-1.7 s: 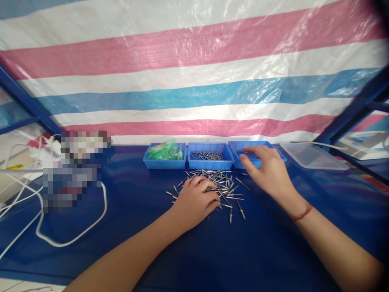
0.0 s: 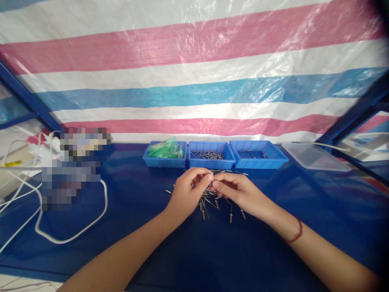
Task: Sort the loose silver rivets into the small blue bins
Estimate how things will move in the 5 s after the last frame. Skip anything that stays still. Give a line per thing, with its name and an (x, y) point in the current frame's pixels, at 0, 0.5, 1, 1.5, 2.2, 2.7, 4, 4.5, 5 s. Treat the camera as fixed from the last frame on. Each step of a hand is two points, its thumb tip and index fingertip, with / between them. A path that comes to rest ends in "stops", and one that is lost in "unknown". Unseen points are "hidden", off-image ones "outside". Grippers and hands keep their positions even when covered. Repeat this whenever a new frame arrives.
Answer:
silver rivet: (213, 178) (231, 154) hidden hidden hidden hidden hidden hidden hidden
silver rivet: hidden hidden hidden hidden hidden hidden (211, 181) (214, 176) (251, 155)
left hand: (210, 178)/(212, 177) (215, 186)/(217, 180) (218, 200)/(217, 199) (218, 200)/(215, 200) (217, 200)/(215, 200) (217, 199)/(214, 200) (216, 186)/(216, 189) (210, 179)/(211, 178) (218, 190)/(219, 189)
right hand: (212, 185)/(209, 189) (240, 158)/(237, 162) (248, 155)/(248, 150) (240, 161)/(238, 158) (230, 169)/(229, 169) (228, 172)/(226, 174) (216, 185)/(214, 187) (218, 180)/(216, 182) (258, 151)/(261, 148)

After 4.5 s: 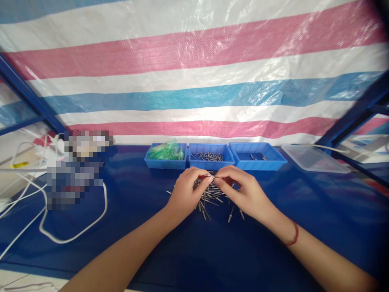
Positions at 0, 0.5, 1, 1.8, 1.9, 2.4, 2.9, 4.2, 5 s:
silver rivet: (213, 177) (250, 157) hidden hidden hidden hidden hidden hidden hidden
silver rivet: hidden hidden hidden (210, 183) (211, 181) (214, 177) (216, 176) hidden hidden
left hand: (210, 179)/(210, 179) (217, 190)/(219, 189) (228, 218)/(225, 201) (207, 179)/(210, 181) (206, 178)/(209, 179) (214, 185)/(216, 185) (211, 180)/(213, 179) (210, 193)/(214, 194) (209, 180)/(212, 179)
right hand: (217, 180)/(216, 182) (256, 152)/(260, 149) (234, 166)/(231, 168) (215, 189)/(212, 192) (215, 185)/(212, 188) (217, 179)/(217, 180) (222, 177)/(220, 180) (221, 179)/(218, 182) (211, 187)/(206, 189)

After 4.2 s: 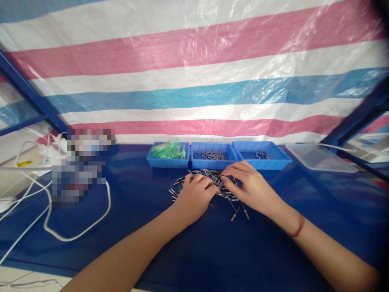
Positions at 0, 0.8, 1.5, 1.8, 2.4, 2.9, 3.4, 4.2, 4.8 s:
silver rivet: hidden (214, 181) (216, 173) (257, 150) hidden hidden hidden hidden hidden
silver rivet: (235, 214) (235, 214) (235, 214) (235, 214) (230, 214) (242, 238) stops
left hand: (213, 193)/(217, 194) (212, 179)/(215, 178) (211, 176)/(214, 175) (223, 197)/(223, 186) (218, 192)/(217, 195) (212, 179)/(213, 180) (210, 175)/(212, 176) (227, 208)/(225, 195) (215, 184)/(217, 185)
right hand: (225, 178)/(221, 181) (214, 186)/(210, 188) (220, 177)/(219, 178) (257, 149)/(256, 151) (236, 165)/(234, 163) (217, 182)/(215, 185) (217, 182)/(211, 184) unknown

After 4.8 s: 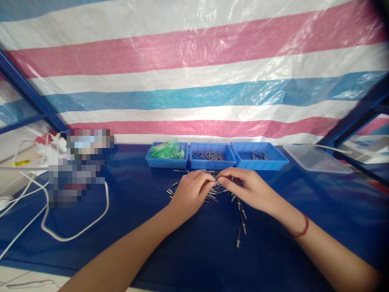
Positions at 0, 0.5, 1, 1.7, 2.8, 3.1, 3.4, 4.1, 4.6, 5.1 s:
silver rivet: hidden hidden hidden hidden hidden (210, 180) (212, 174) (216, 175) (249, 147) hidden
left hand: (214, 184)/(215, 186) (214, 183)/(216, 184) (216, 184)/(218, 185) (234, 221)/(234, 201) (215, 189)/(215, 190) (209, 176)/(211, 177) (207, 176)/(209, 175) (213, 181)/(214, 181) (225, 198)/(235, 199) (239, 231)/(242, 225)
right hand: (222, 180)/(218, 181) (218, 180)/(217, 181) (220, 180)/(220, 181) (263, 150)/(268, 149) (229, 174)/(223, 173) (213, 190)/(209, 184) (220, 176)/(219, 180) (221, 177)/(219, 178) (253, 152)/(251, 156) (247, 162)/(246, 159)

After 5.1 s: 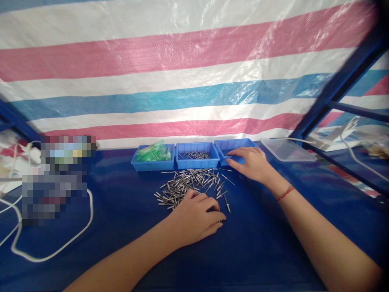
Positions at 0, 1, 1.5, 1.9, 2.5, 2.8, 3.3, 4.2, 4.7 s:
blue bin with a few rivets: (239, 152) (243, 156) stops
left hand: (223, 225)/(225, 219) (170, 167)/(172, 167) (171, 171)/(172, 169) (182, 174)/(186, 163) (223, 217)/(225, 211) (222, 221)/(217, 212) (211, 193)/(208, 196) (201, 183)/(203, 187) (196, 178)/(197, 179)
right hand: (228, 160)/(228, 157) (223, 166)/(209, 162) (222, 170)/(216, 157) (233, 165)/(225, 159) (230, 166)/(225, 161) (228, 165)/(223, 157) (215, 175)/(206, 171) (201, 178)/(201, 179) (205, 174)/(204, 175)

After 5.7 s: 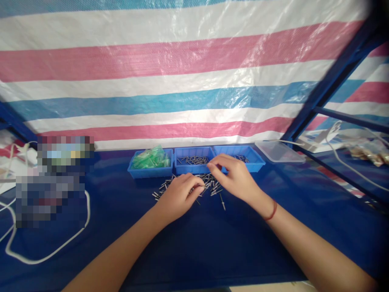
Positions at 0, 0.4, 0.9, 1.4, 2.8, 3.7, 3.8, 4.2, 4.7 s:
silver rivet: (202, 187) (196, 175) (197, 174) (198, 174) hidden hidden hidden hidden hidden
left hand: (203, 190)/(204, 190) (194, 176)/(196, 175) (196, 178)/(197, 173) (197, 181)/(196, 180) (212, 208)/(211, 209) (193, 183)/(197, 184) (193, 180)/(196, 180) (197, 183)/(198, 183) (192, 177)/(191, 169)
right hand: (210, 167)/(207, 171) (197, 179)/(197, 184) (200, 175)/(202, 176) (201, 173)/(201, 176) (208, 171)/(205, 172) (199, 180)/(197, 179) (196, 181)/(196, 175) (199, 176)/(201, 179) (216, 164)/(210, 164)

